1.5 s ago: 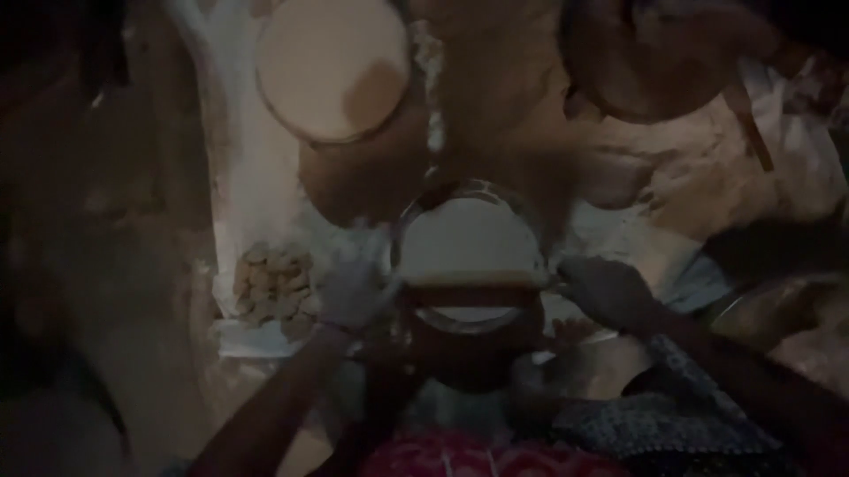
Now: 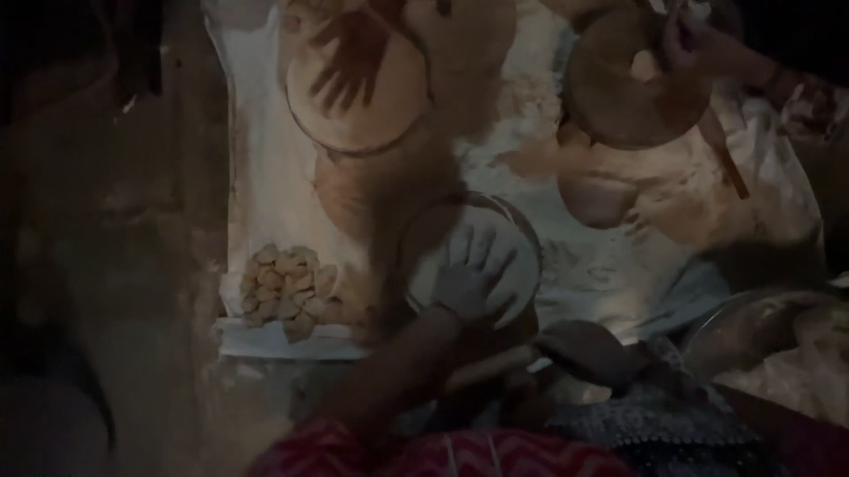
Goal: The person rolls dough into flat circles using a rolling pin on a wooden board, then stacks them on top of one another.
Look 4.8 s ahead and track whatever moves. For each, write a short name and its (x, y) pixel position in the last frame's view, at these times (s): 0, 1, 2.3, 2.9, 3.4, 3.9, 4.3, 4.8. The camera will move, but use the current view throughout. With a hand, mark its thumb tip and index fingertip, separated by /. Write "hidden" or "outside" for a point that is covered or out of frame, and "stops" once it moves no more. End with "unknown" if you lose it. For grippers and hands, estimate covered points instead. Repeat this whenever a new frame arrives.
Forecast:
wooden rolling pin: (480, 368) (467, 312) (469, 310) (458, 277) (453, 331) (463, 357) (442, 238) (438, 322)
round sheet of dough: (471, 265) (465, 270) (465, 270) (465, 270) (453, 271) (455, 273) (447, 273) (441, 237)
left hand: (512, 295)/(513, 248) (382, 321)/(378, 277) (388, 318)/(369, 260) (375, 256)/(341, 210) (423, 299)/(423, 258) (500, 281)/(482, 232) (373, 200)/(349, 147) (378, 222)/(358, 192)
right hand: (550, 351)/(535, 337) (560, 309)/(544, 296) (560, 297)/(560, 289) (551, 254)/(548, 222) (552, 333)/(529, 308) (538, 344)/(528, 326) (537, 231)/(549, 216) (526, 329)/(527, 314)

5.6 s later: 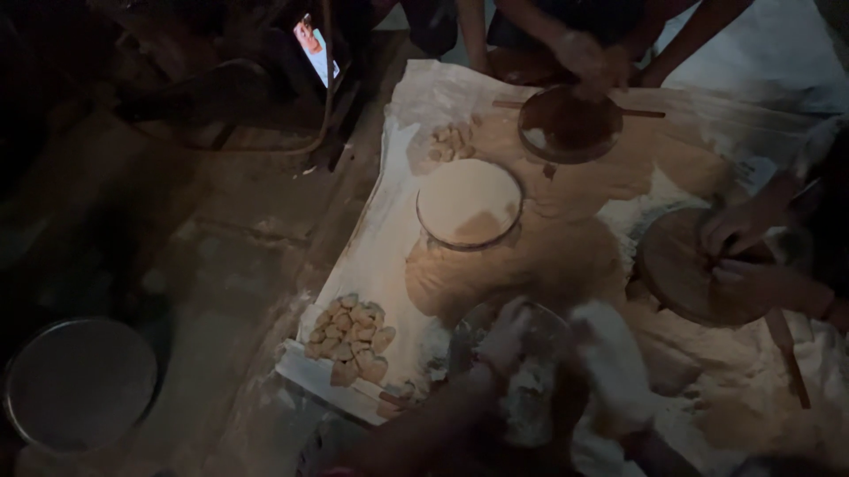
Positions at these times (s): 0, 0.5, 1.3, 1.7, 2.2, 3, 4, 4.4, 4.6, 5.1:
round sheet of dough: (608, 358) (605, 352) (549, 343) (506, 306) (453, 199) (468, 190) (473, 194) stops
left hand: (540, 333)/(545, 313) (619, 364)/(625, 330) (511, 342)/(510, 321) (518, 312)/(522, 293) (454, 216)/(452, 205) (523, 181)/(507, 155) (486, 186)/(481, 148) (452, 171)/(442, 147) (492, 226)/(488, 190) (440, 313)/(435, 290)
right hand: (581, 362)/(574, 337) (604, 340)/(608, 314) (568, 353)/(559, 322) (627, 369)/(611, 366) (640, 409)/(627, 404) (632, 405)/(622, 405) (625, 405)/(612, 404) (647, 429)/(636, 427) (638, 428)/(637, 416) (541, 378)/(548, 321)

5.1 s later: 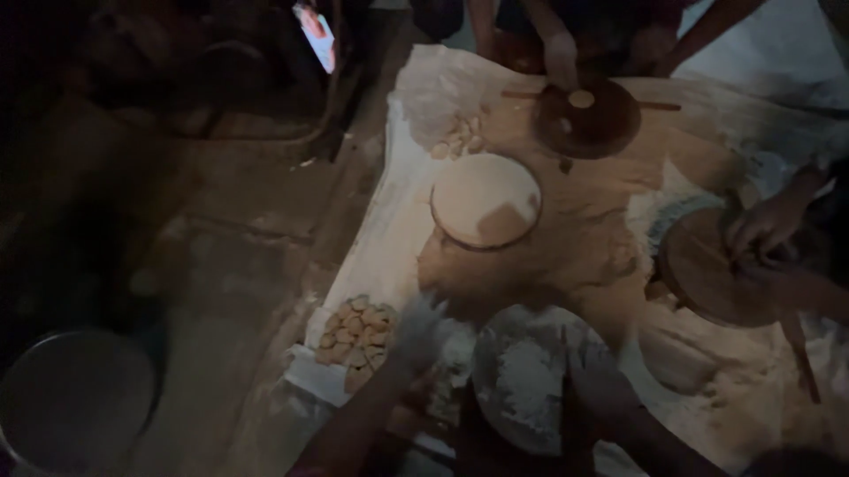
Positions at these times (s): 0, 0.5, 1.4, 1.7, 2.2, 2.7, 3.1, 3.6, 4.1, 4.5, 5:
piece of pale dough: hidden hidden (499, 465) outside (492, 438) (463, 473) outside (463, 400) (431, 306) (463, 291) (479, 286)
left hand: (452, 326)/(445, 301) (403, 371)/(398, 365) (521, 378)/(526, 369) (504, 364)/(510, 350) (508, 362)/(509, 344) (482, 342)/(491, 313) (473, 342)/(495, 304) (473, 331)/(502, 350) (446, 281)/(439, 269) (490, 302)/(486, 300) (509, 314)/(515, 292)
right hand: (566, 390)/(569, 330) (548, 376)/(542, 334) (478, 420)/(462, 370) (449, 429)/(436, 370) (468, 405)/(465, 338) (453, 428)/(442, 356) (456, 424)/(445, 361) (476, 368)/(466, 339) (624, 347)/(614, 330) (600, 309)/(596, 301) (571, 282)/(571, 276)

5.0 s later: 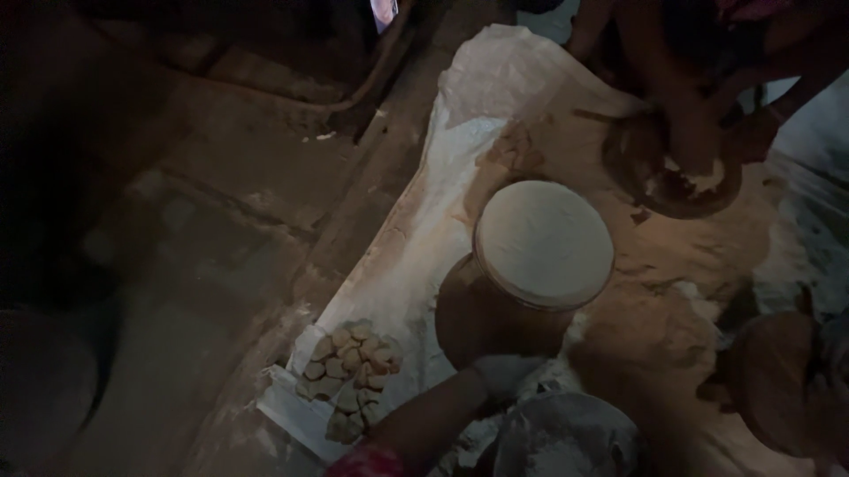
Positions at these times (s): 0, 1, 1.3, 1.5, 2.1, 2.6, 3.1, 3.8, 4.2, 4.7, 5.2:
wooden rolling pin: outside outside outside (542, 451) (536, 472) (540, 470) (542, 455) (560, 415) (558, 406) (561, 408) outside
piece of pale dough: (525, 375) (583, 447) outside outside outside outside outside outside outside outside (655, 468)
left hand: (538, 393)/(550, 365) (547, 444)/(561, 397) (586, 471)/(600, 433) (529, 416)/(533, 379) (506, 415)/(530, 361) (514, 427)/(539, 376) (517, 414)/(537, 360) (539, 340)/(563, 290) (541, 335)/(566, 278) (536, 332)/(564, 283) (569, 405)/(574, 366)
right hand: (614, 367)/(614, 358) (599, 468)/(605, 456) outside outside outside/(680, 474) outside outside/(671, 465) (684, 460)/(713, 415) (680, 453)/(713, 415) (686, 444)/(714, 410) outside

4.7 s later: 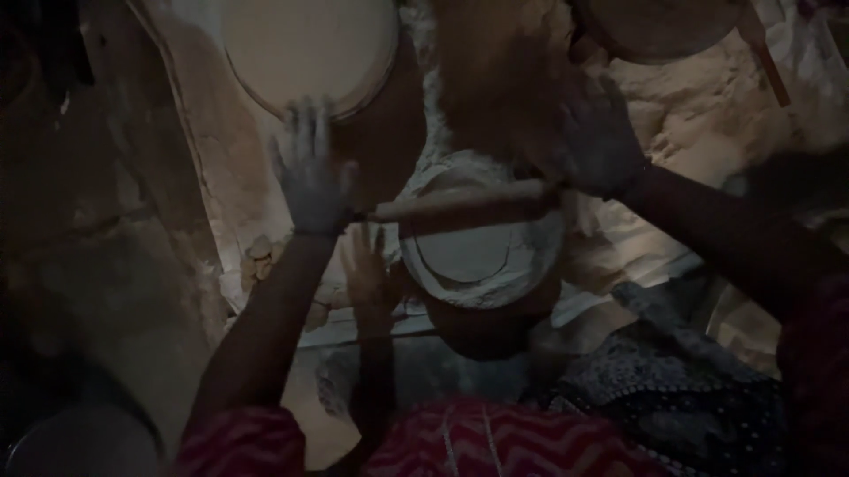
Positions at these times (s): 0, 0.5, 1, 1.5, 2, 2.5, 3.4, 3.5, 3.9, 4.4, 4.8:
wooden rolling pin: (467, 200) (474, 279) (476, 328) (488, 338) (490, 308) (465, 171) (484, 279) (479, 290) (477, 293) (489, 257) (474, 203)
piece of pale dough: (464, 235) (471, 229) (466, 230) (482, 259) (476, 244) (469, 227) (457, 224) (449, 225) (467, 240) (481, 216) (481, 216)
left hand: (356, 176)/(324, 118) (438, 208)/(421, 172) (467, 223)/(479, 207) (515, 292)/(526, 250) (493, 289)/(517, 250) (393, 128)/(368, 74) (441, 267)/(442, 226) (467, 278)/(502, 247) (485, 249)/(472, 224) (400, 261)/(398, 216) (376, 195)/(357, 138)
right hand: (545, 161)/(550, 111) (545, 275)/(541, 258) (542, 320)/(538, 307) (561, 326)/(558, 314) (567, 310)/(565, 296) (578, 133)/(579, 100) (571, 283)/(553, 259) (568, 285)/(556, 269) (567, 283)/(561, 273) (582, 226)/(581, 189) (592, 167)/(584, 124)

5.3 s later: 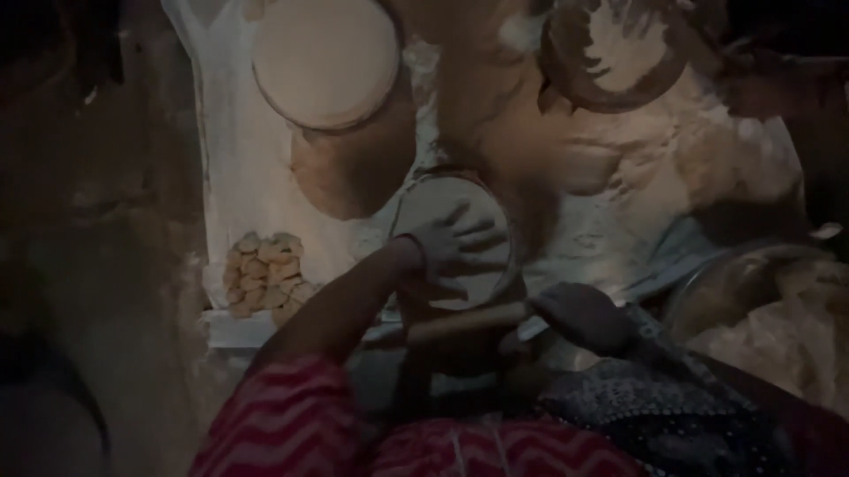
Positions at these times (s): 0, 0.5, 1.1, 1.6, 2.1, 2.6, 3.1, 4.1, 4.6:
wooden rolling pin: (464, 322) (462, 254) (469, 190) (451, 281) (461, 278) (467, 264) (463, 245) hidden hidden
piece of pale dough: (452, 242) (461, 242) (461, 242) (446, 227) (453, 227) (462, 225) (462, 225) (464, 220) (467, 219)
left hand: (464, 296)/(501, 267) (394, 238)/(379, 180) (376, 145)/(341, 89) (441, 272)/(478, 246) (440, 249)/(436, 210) (380, 266)/(367, 222) (358, 235)/(353, 187) (400, 191)/(394, 172) (434, 196)/(429, 177)
right hand: (550, 313)/(535, 294) (569, 266)/(577, 257) (544, 241)/(534, 215) (536, 291)/(523, 276) (548, 281)/(538, 264) (537, 248)/(544, 200) (545, 248)/(543, 211) (533, 321)/(520, 300) (527, 221)/(511, 230)

